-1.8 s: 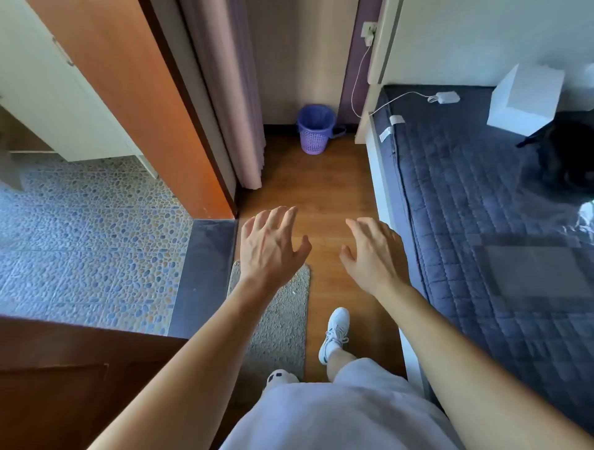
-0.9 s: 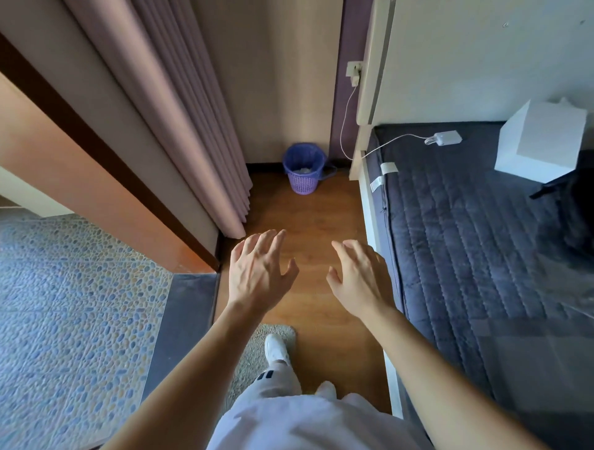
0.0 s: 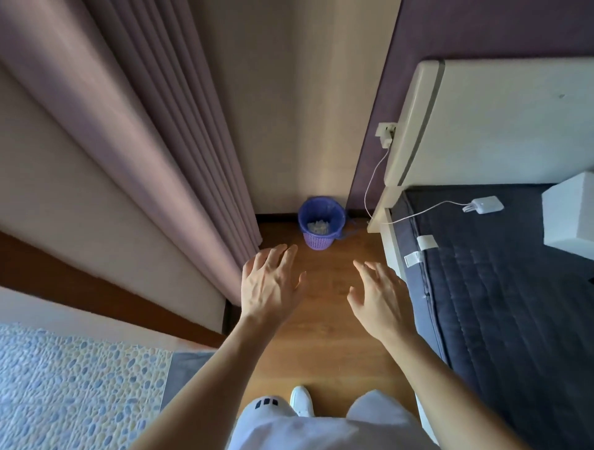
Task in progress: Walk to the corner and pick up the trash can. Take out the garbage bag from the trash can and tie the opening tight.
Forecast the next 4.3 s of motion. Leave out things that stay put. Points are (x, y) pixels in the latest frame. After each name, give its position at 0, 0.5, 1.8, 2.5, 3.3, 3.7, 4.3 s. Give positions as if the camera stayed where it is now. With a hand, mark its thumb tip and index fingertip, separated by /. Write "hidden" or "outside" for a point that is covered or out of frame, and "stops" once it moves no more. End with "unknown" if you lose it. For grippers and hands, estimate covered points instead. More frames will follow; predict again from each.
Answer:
left hand: (303, 274)/(290, 247) (315, 217)/(304, 200) (335, 171)/(330, 157) (321, 208)/(317, 210) (326, 229)/(314, 220) (326, 236)/(318, 223) (324, 238)/(318, 235)
right hand: (351, 290)/(355, 266) (355, 232)/(359, 212) (361, 184)/(362, 167) (340, 217)/(342, 208) (353, 223)/(358, 218) (350, 225)/(348, 226) (335, 212)/(335, 215)

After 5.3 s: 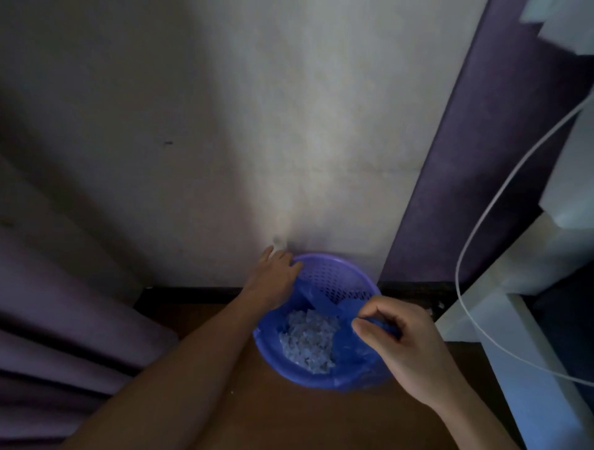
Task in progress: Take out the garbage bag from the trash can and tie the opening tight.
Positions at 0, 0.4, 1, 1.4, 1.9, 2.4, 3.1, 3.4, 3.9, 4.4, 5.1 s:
blue plastic garbage bag: (320, 332) (316, 326) (317, 326) (310, 331) (313, 331) (314, 329) (313, 314) (312, 325) (300, 340) (315, 335) (324, 334)
left hand: (288, 281)/(299, 261) (277, 268)/(271, 265) (272, 282)/(275, 267) (257, 273)/(244, 285) (250, 322)/(241, 342) (270, 289)/(279, 263) (231, 257)/(228, 233) (210, 250)/(206, 235) (220, 259)/(249, 247) (296, 281)/(301, 299) (343, 330)/(339, 305)
right hand: (352, 324)/(361, 340) (352, 305)/(368, 324) (350, 295)/(360, 314) (346, 296)/(356, 314) (367, 261)/(356, 263) (364, 248)/(381, 274) (371, 259)/(401, 203) (395, 243)/(406, 206) (275, 307)/(296, 320) (316, 265)/(335, 265) (344, 239)/(328, 250)

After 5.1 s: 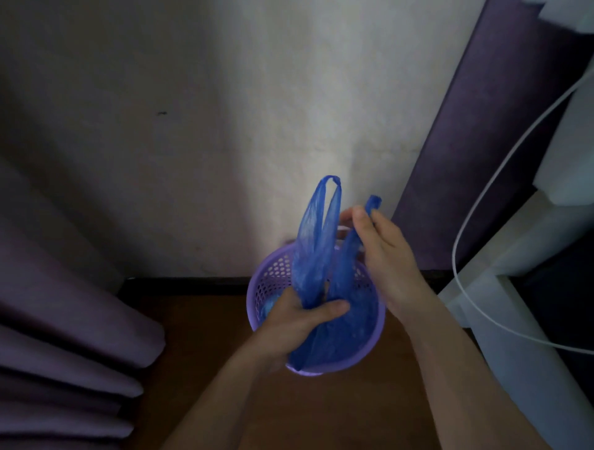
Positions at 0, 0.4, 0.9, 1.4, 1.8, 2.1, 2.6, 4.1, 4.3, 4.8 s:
blue plastic garbage bag: (329, 311) (316, 310) (317, 312) (323, 316) (322, 318) (319, 322) (299, 340) (326, 321) (322, 325) (325, 321)
left hand: (349, 306)/(342, 283) (319, 271)/(322, 261) (302, 269)/(298, 262) (284, 253)/(289, 269) (312, 305)/(323, 256) (297, 304)/(315, 294) (301, 315)/(309, 294) (313, 284)/(315, 280) (308, 281)/(307, 288) (325, 288)/(329, 300)
right hand: (350, 214)/(334, 225) (304, 283)/(304, 263) (327, 252)/(317, 242) (367, 237)/(352, 251) (314, 279)/(306, 288) (321, 279)/(308, 286) (298, 317)/(276, 295) (328, 286)/(324, 300) (309, 297)/(326, 293) (330, 284)/(325, 275)

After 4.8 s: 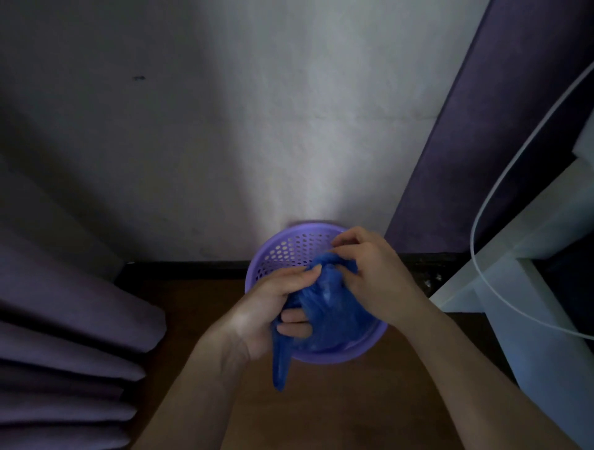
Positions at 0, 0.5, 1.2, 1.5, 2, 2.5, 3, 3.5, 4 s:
blue plastic garbage bag: (327, 308) (325, 308) (323, 305) (325, 304) (317, 303) (318, 301) (317, 296) (316, 298) (313, 289)
left hand: (325, 273)/(331, 286) (318, 262)/(326, 270) (298, 267)/(308, 288) (297, 283)/(293, 302) (273, 289)/(278, 305) (287, 262)/(271, 278) (217, 247)/(207, 258) (220, 226)/(231, 236) (279, 198)/(286, 227)
right hand: (333, 268)/(327, 259) (318, 284)/(326, 268) (345, 239)/(356, 261) (354, 230)/(385, 250) (398, 206)/(399, 220) (401, 208)/(407, 223) (429, 249)/(443, 260) (429, 224)/(427, 232) (346, 204)/(351, 220)

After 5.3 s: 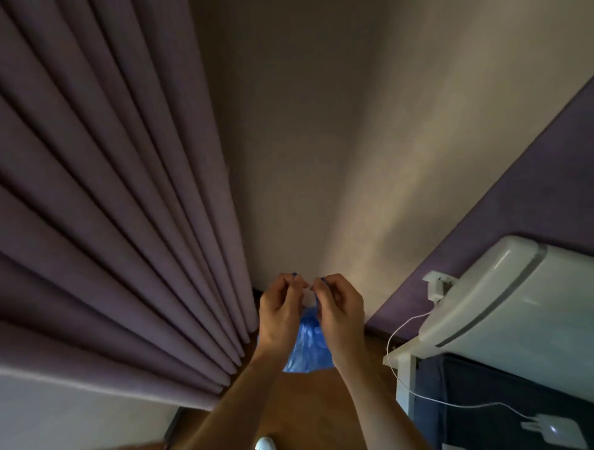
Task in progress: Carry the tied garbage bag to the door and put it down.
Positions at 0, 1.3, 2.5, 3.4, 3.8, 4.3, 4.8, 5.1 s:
blue plastic garbage bag: (309, 343) outside hidden hidden hidden hidden hidden hidden
left hand: (298, 281)/(307, 294) outside unknown
right hand: (316, 284)/(312, 293) outside unknown

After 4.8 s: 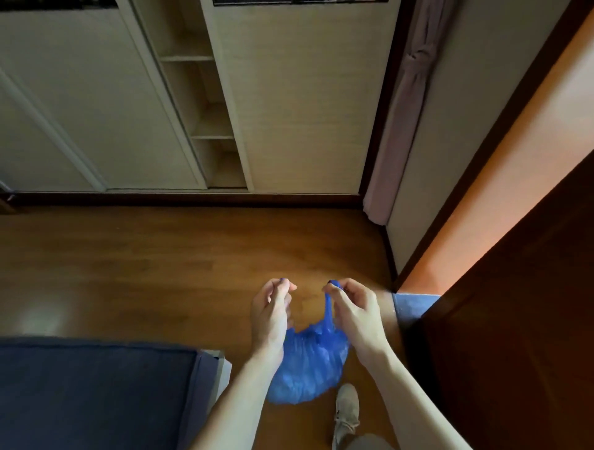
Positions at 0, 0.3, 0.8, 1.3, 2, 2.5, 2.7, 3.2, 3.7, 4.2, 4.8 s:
blue plastic garbage bag: (309, 364) (331, 262) (298, 234) (227, 167) (162, 158) (107, 129) (99, 136) (25, 149) outside outside outside
left hand: (286, 282)/(295, 295) (291, 226)/(301, 228) (266, 199)/(274, 201) (203, 147)/(210, 152) (126, 143)/(132, 147) (80, 128)/(89, 133) (63, 133)/(73, 137) outside outside outside outside
right hand: (328, 287)/(332, 301) (341, 211)/(340, 222) (305, 190)/(305, 200) (234, 142)/(228, 146) (151, 133)/(151, 136) (96, 111)/(96, 112) (80, 119)/(83, 121) (7, 135)/(14, 139) outside outside outside

